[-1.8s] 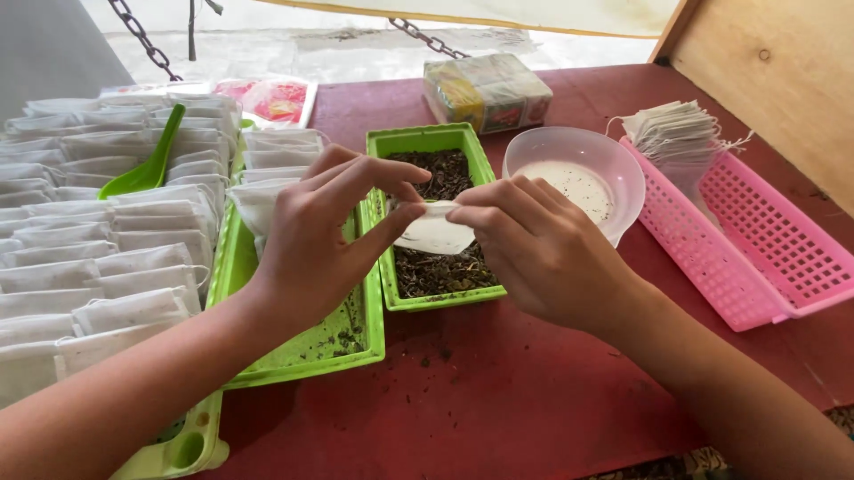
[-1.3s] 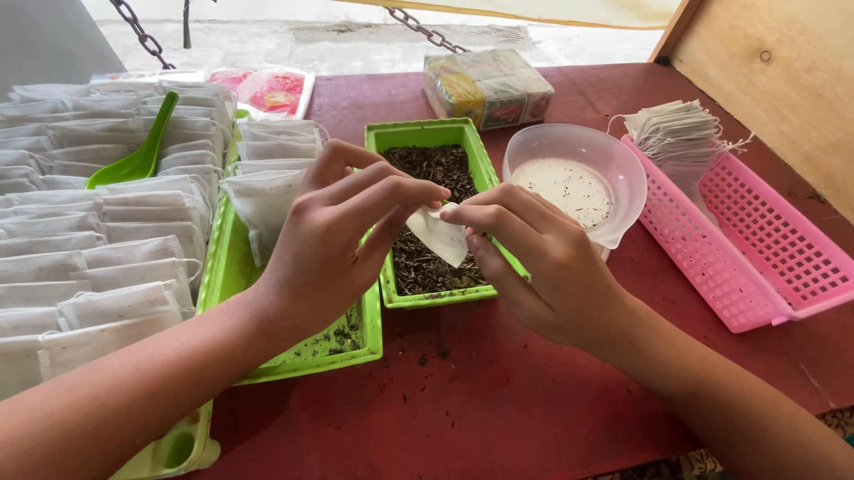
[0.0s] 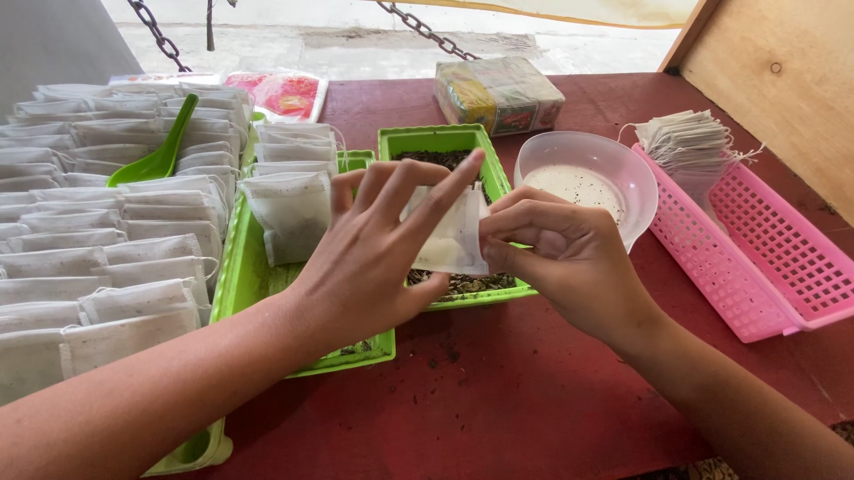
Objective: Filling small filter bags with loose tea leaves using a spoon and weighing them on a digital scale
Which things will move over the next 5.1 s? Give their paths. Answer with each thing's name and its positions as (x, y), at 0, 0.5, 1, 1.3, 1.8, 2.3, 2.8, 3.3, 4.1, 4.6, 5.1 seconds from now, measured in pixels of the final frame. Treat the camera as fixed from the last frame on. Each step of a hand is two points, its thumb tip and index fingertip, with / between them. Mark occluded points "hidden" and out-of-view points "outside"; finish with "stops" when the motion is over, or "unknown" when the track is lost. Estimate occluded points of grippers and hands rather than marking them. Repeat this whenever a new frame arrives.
white filter bag: (451, 235) (448, 224) (454, 248) (454, 249) (442, 252) (435, 243) (410, 205) (402, 205) (409, 208) stops
green plastic spoon: hidden hidden hidden hidden hidden hidden (476, 218) (469, 222) (464, 202) (454, 216) (474, 186)
left hand: (439, 268)/(478, 159) (442, 269)/(462, 149) (446, 283)/(484, 180) (452, 291)/(484, 190) (447, 285)/(460, 218) (445, 278)/(438, 216) (425, 236)/(410, 186) (420, 226)/(393, 196) (425, 232)/(414, 188) stops
right hand: (481, 252)/(475, 237) (488, 239)/(480, 216) (477, 249)/(466, 230) (473, 251)/(467, 230) (465, 253)/(458, 238) (469, 245)/(454, 230) (499, 217)/(492, 189) (502, 232)/(506, 228) (501, 220)/(489, 206) (489, 229)/(478, 225) (509, 198)/(503, 189)

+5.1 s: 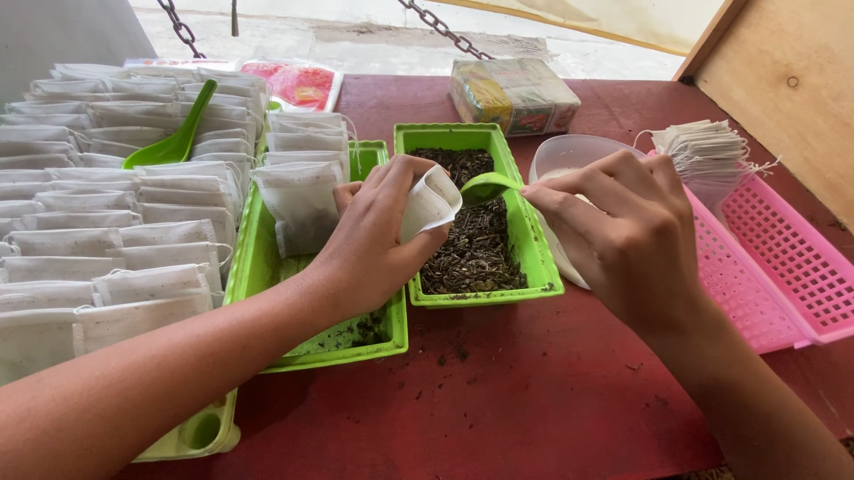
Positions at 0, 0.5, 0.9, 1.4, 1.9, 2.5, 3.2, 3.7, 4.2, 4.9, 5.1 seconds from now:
green plastic spoon: (498, 184) (504, 229) (502, 239) (505, 215) (514, 256) (481, 246) (487, 255) stops
right hand: (532, 198)/(526, 189) (537, 206)/(535, 215) (518, 207)/(527, 216) (533, 193)/(529, 206) (519, 214)/(535, 228) (493, 243)/(498, 238) (537, 200)/(520, 234) (530, 200)/(507, 244) (524, 205)/(503, 248) (523, 212)/(511, 245) (521, 211)/(516, 239)

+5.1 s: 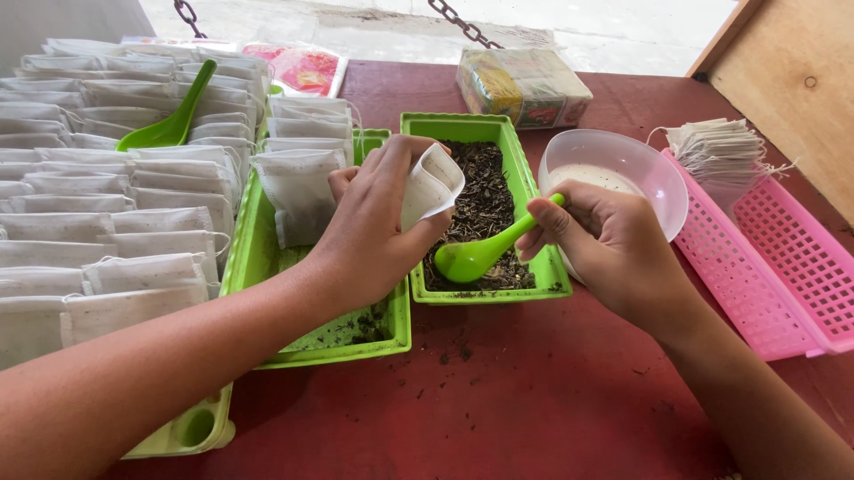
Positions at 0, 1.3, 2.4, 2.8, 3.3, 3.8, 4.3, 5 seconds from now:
white filter bag: (431, 187) (432, 189) (433, 193) (431, 189) (415, 180) (425, 189) (432, 206) (430, 207)
green plastic spoon: (488, 249) (493, 213) (483, 186) (481, 164) (506, 135) (517, 147) (506, 188) (477, 201)
left hand: (445, 213)/(439, 164) (445, 216)/(442, 167) (445, 221)/(442, 170) (444, 217)/(442, 166) (427, 200)/(416, 170) (437, 214)/(429, 178) (463, 232)/(438, 183) (467, 231)/(439, 186)
right hand: (532, 206)/(525, 234) (510, 223)/(516, 209) (490, 189)/(505, 188) (497, 170)/(505, 174) (552, 146)/(561, 132) (579, 142)/(591, 126) (552, 177)/(558, 164) (496, 210)/(511, 195)

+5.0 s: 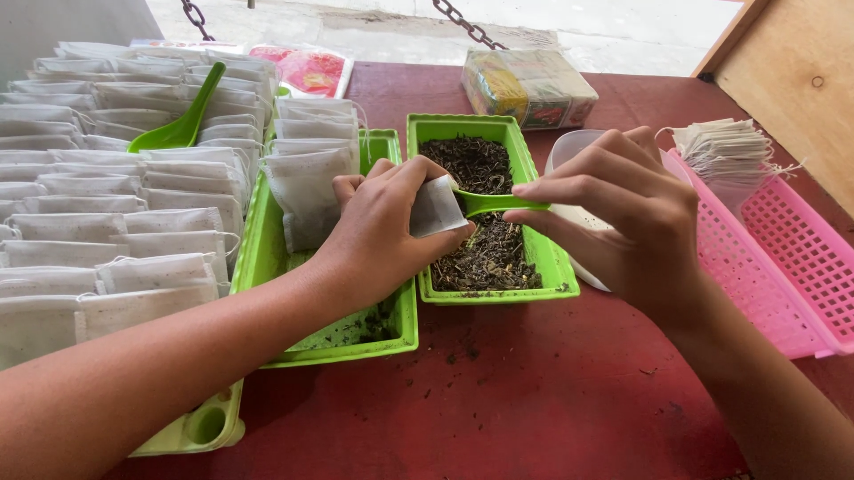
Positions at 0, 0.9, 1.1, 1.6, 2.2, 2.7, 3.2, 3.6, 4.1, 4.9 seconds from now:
white filter bag: (436, 208) (443, 207) (436, 197) (414, 172) (416, 185) (460, 193) (472, 167) (482, 157) (485, 165) (468, 145)
green plastic spoon: (486, 203) (481, 195) (479, 182) (499, 128) (489, 185) (498, 236) stops
left hand: (473, 233)/(445, 187) (480, 230)/(473, 175) (473, 212)/(464, 170) (443, 168)/(447, 169) (457, 179)/(471, 156) (462, 177)/(467, 124) (470, 200)/(468, 141) (470, 211)/(473, 185) (475, 214)/(480, 173) (453, 192)/(462, 170)
right hand: (503, 211)/(519, 197) (515, 199)/(540, 218) (520, 190)/(550, 213) (547, 159)/(579, 185) (519, 205)/(541, 213) (487, 231)/(488, 175) (501, 200)/(508, 209) (508, 202)/(520, 197) (495, 215)/(510, 206) (586, 425)/(675, 469)

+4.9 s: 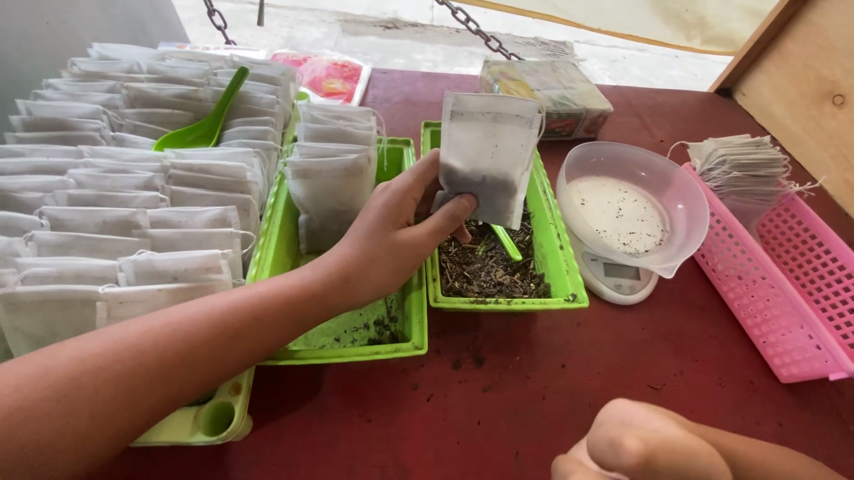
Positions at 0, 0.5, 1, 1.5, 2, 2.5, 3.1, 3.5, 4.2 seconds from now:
white filter bag: (487, 157) (484, 157) (490, 156) (516, 175) (526, 170) (511, 181) (502, 191) (505, 191) (506, 232)
left hand: (471, 203)/(479, 182) (462, 200)/(476, 168) (472, 203)/(482, 178) (490, 221)/(485, 211) (489, 226)/(486, 215) (490, 227)/(472, 225) (486, 223)/(488, 207) (486, 229)/(490, 203) (505, 250)/(491, 238)

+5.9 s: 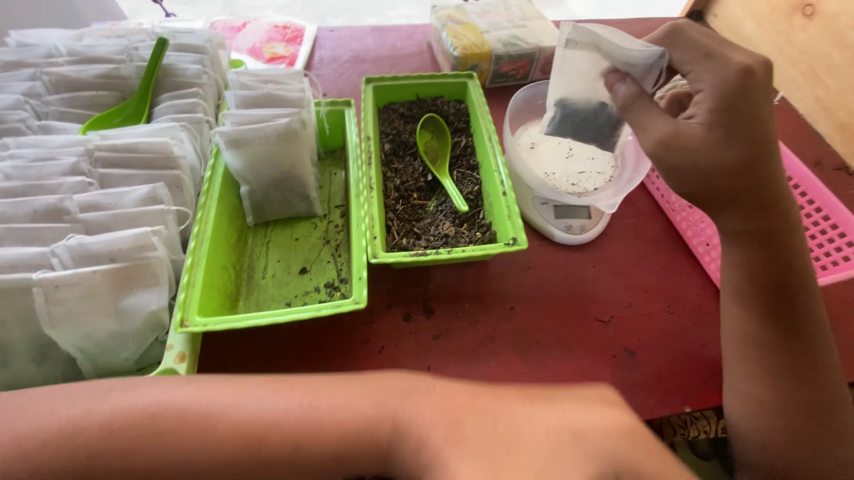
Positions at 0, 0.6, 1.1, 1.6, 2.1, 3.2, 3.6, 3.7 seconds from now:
white filter bag: (596, 88) (615, 86) (588, 116) (575, 139) stops
left hand: outside (622, 75)/(610, 69) (585, 115)/(588, 67) (566, 80)/(548, 54) (534, 41)/(517, 88) (537, 51)/(512, 87) stops
right hand: (614, 71)/(624, 70) (629, 72)/(627, 63) (605, 122)/(614, 78) (609, 113)/(645, 55) (652, 70)/(660, 58) (648, 73)/(637, 74) (649, 66)/(638, 68) (650, 67)/(652, 59)

